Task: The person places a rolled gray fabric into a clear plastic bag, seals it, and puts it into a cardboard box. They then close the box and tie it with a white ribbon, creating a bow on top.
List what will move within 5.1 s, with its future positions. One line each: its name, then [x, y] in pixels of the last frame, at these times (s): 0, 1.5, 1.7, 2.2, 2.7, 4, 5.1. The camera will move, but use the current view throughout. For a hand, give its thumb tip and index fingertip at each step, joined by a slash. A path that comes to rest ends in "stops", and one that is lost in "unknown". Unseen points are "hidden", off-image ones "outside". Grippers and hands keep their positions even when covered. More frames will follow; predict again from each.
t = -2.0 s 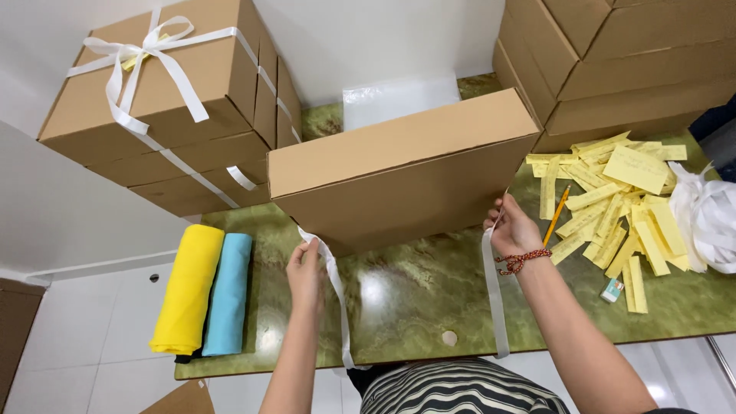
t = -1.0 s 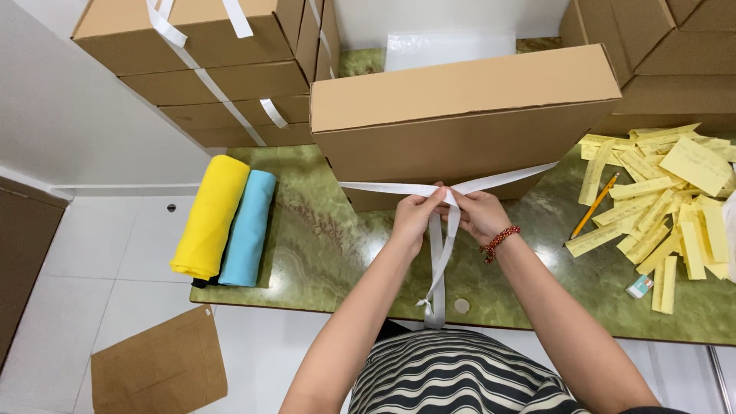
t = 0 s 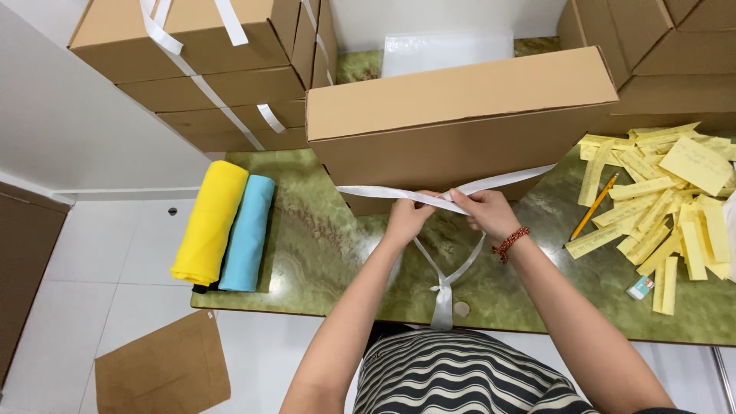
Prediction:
white ribbon: [444, 201] [439, 196] [437, 196] [442, 188] [449, 183] [445, 177] [443, 178]
left hand: [440, 204]/[443, 191] outside [443, 32]/[438, 56] [449, 186]/[446, 191] [441, 152]/[425, 144] [444, 109]/[433, 110] [472, 132]/[440, 75]
right hand: [450, 191]/[457, 207] [445, 197]/[472, 212] [449, 199]/[456, 210] [448, 193]/[454, 201] [457, 179]/[452, 197] [431, 205]/[430, 208] [427, 203]/[426, 208]

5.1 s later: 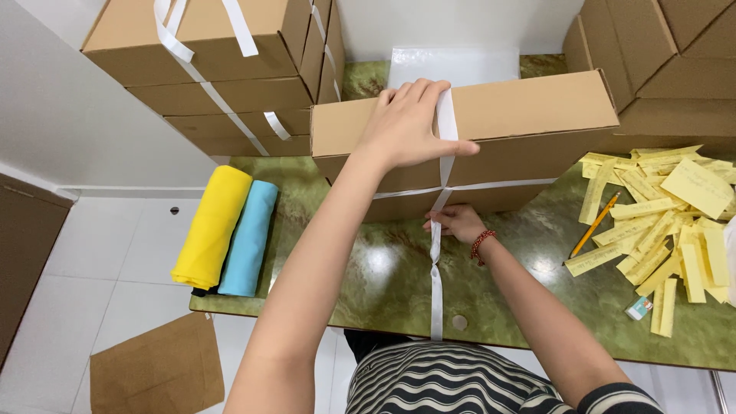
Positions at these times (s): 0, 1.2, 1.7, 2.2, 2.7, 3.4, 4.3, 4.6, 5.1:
brown cardboard box: [460, 144] [438, 121] [427, 275] [429, 215] [446, 211] [452, 221] stops
white ribbon: [445, 190] [402, 187] [452, 194] [409, 185] [439, 207] [449, 206] stops
left hand: [475, 146]/[446, 89] [370, 146]/[366, 54] [376, 320]/[387, 218] [405, 264]/[420, 239] [455, 278]/[459, 265] [452, 237]/[439, 221] [432, 134]/[419, 133] [421, 132]/[414, 126] [420, 131]/[411, 119]
right hand: [429, 213]/[427, 218] [534, 246]/[514, 245] [474, 130]/[458, 124] [452, 115]/[432, 112] [455, 187]/[447, 194] [460, 271]/[453, 276] [435, 194]/[437, 198] [454, 145]/[444, 132] [436, 139]/[430, 133]

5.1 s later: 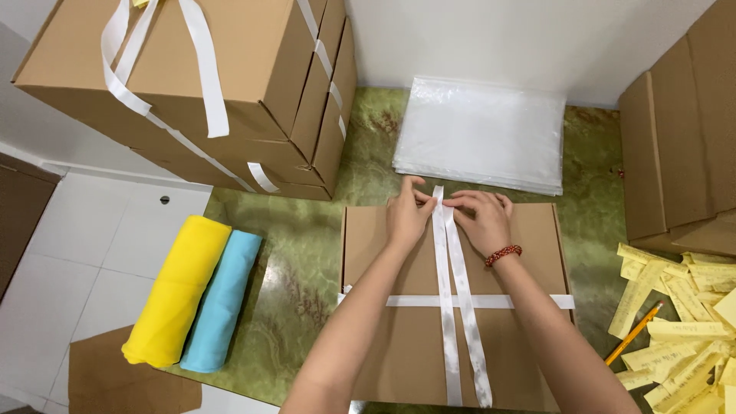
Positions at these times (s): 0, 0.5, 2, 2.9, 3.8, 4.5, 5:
white ribbon: [453, 299] [452, 304] [456, 335] [457, 338] [460, 339] [460, 334] [468, 334]
left hand: [433, 201]/[424, 185] [434, 205]/[422, 183] [430, 230]/[430, 235] [433, 231]/[429, 231] [454, 349]/[464, 343] [464, 349]/[464, 336] [471, 361]/[471, 352]
right hand: [451, 212]/[445, 203] [456, 211]/[449, 205] [470, 387]/[461, 391] [468, 383]/[467, 390] [472, 264]/[470, 265] [464, 308]/[464, 297] [471, 319]/[474, 312]

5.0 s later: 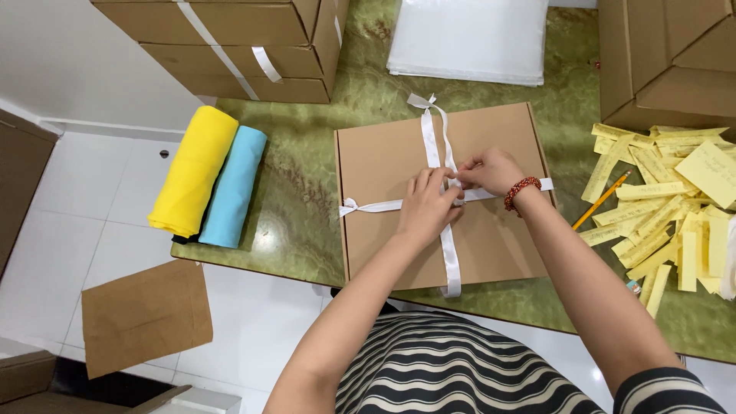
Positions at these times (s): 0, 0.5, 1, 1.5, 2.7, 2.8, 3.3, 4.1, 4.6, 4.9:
white ribbon: [453, 191] [455, 191] [450, 203] stops
left hand: [455, 211]/[455, 199] [456, 199]/[454, 202] [455, 235]/[454, 222] [449, 282]/[449, 250] [442, 272]/[442, 247] [442, 267]/[441, 247] [402, 184]/[407, 179] [435, 189]/[438, 192] [431, 197]/[429, 194] [436, 144]/[430, 141]
right hand: [456, 180]/[459, 178] [465, 182]/[464, 177] [463, 234]/[465, 232] [467, 277]/[467, 272] [431, 158]/[432, 156] [425, 145]/[427, 145] [454, 227]/[446, 230] [442, 228]/[435, 226] [435, 226]/[432, 221] [441, 195]/[448, 183]

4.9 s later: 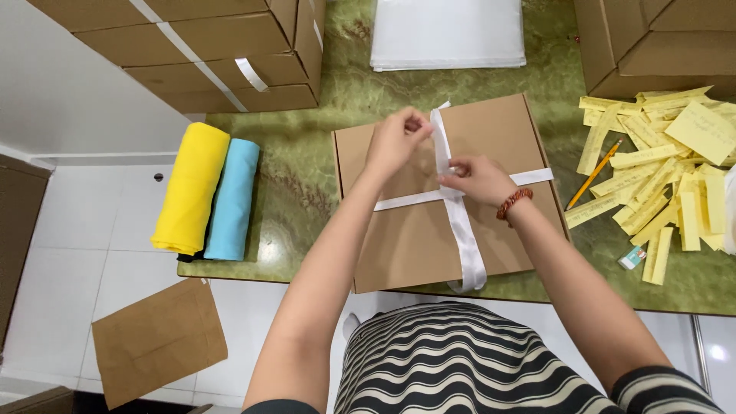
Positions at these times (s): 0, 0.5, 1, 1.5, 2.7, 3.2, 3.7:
white ribbon: [450, 192] [452, 188] [450, 184] [450, 186] [447, 196] [446, 210] [445, 210]
left hand: [432, 130]/[426, 128] [456, 189]/[439, 189] [464, 200]/[461, 197] [466, 189]/[454, 193] [430, 201]/[430, 203] [425, 213]/[445, 212] [428, 214]/[444, 206]
right hand: [443, 180]/[448, 168] [430, 156]/[436, 159] [433, 157]/[436, 158] [433, 156]/[435, 155] [463, 163]/[469, 176] [480, 230]/[481, 236] [472, 217]/[485, 221]

